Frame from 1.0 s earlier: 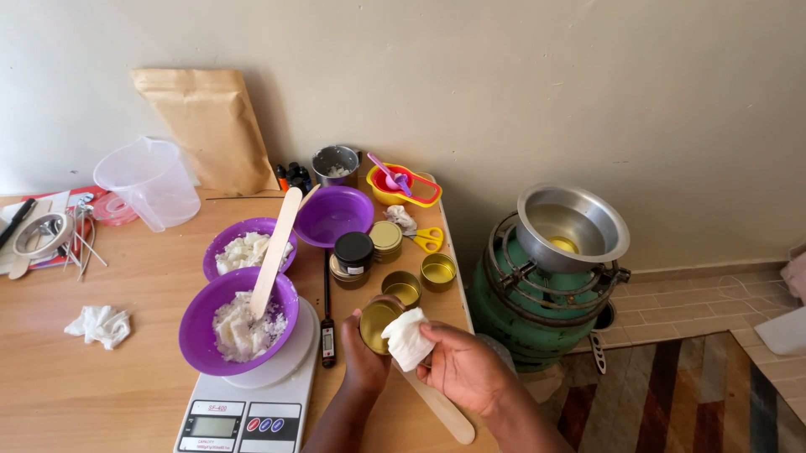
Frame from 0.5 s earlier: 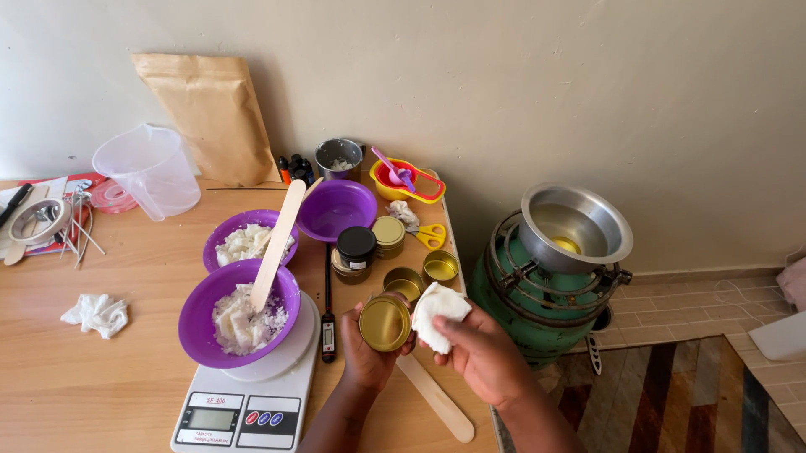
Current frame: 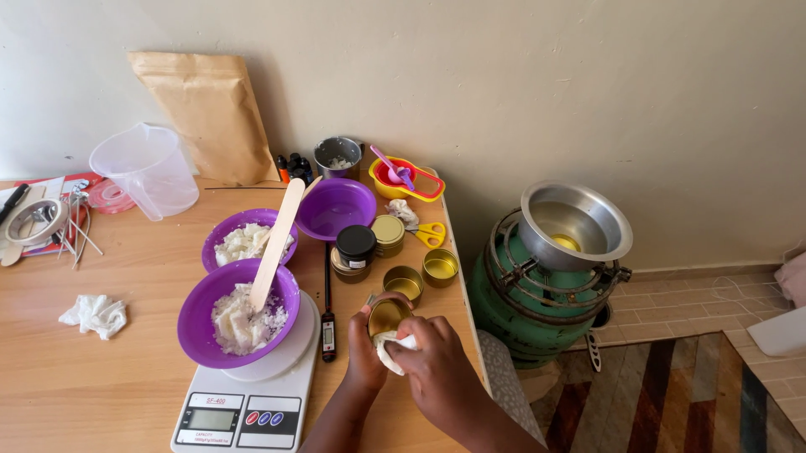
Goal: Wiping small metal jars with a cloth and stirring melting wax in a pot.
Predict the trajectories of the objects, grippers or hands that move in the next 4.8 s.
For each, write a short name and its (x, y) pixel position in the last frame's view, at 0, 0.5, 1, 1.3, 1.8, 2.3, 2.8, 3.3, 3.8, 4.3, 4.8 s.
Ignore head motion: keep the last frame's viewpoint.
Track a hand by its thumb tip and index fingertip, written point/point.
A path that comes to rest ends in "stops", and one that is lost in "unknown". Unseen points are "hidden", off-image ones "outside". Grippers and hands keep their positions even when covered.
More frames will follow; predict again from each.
white wiping cloth: (395, 350) (390, 314) (401, 351) (448, 314) (448, 323) (396, 339) (387, 345) (444, 309) (416, 330) (385, 354) (404, 331)
left hand: (370, 309)/(408, 310) (371, 311)/(403, 306) (375, 329)/(407, 311) (364, 312)/(400, 309) (353, 315)/(398, 311) (366, 311)/(399, 306) (358, 313)/(392, 306) (366, 317)/(402, 312) (373, 318)/(403, 312) (360, 323)/(390, 309) (376, 328)/(399, 305)
right hand: (413, 360)/(389, 351) (407, 350)/(392, 310) (411, 343)/(423, 353) (463, 315)/(436, 301) (451, 333)/(438, 317) (419, 344)/(397, 332) (388, 349)/(373, 343) (441, 318)/(434, 300) (407, 352)/(394, 328) (386, 354)/(372, 353) (401, 333)/(393, 326)

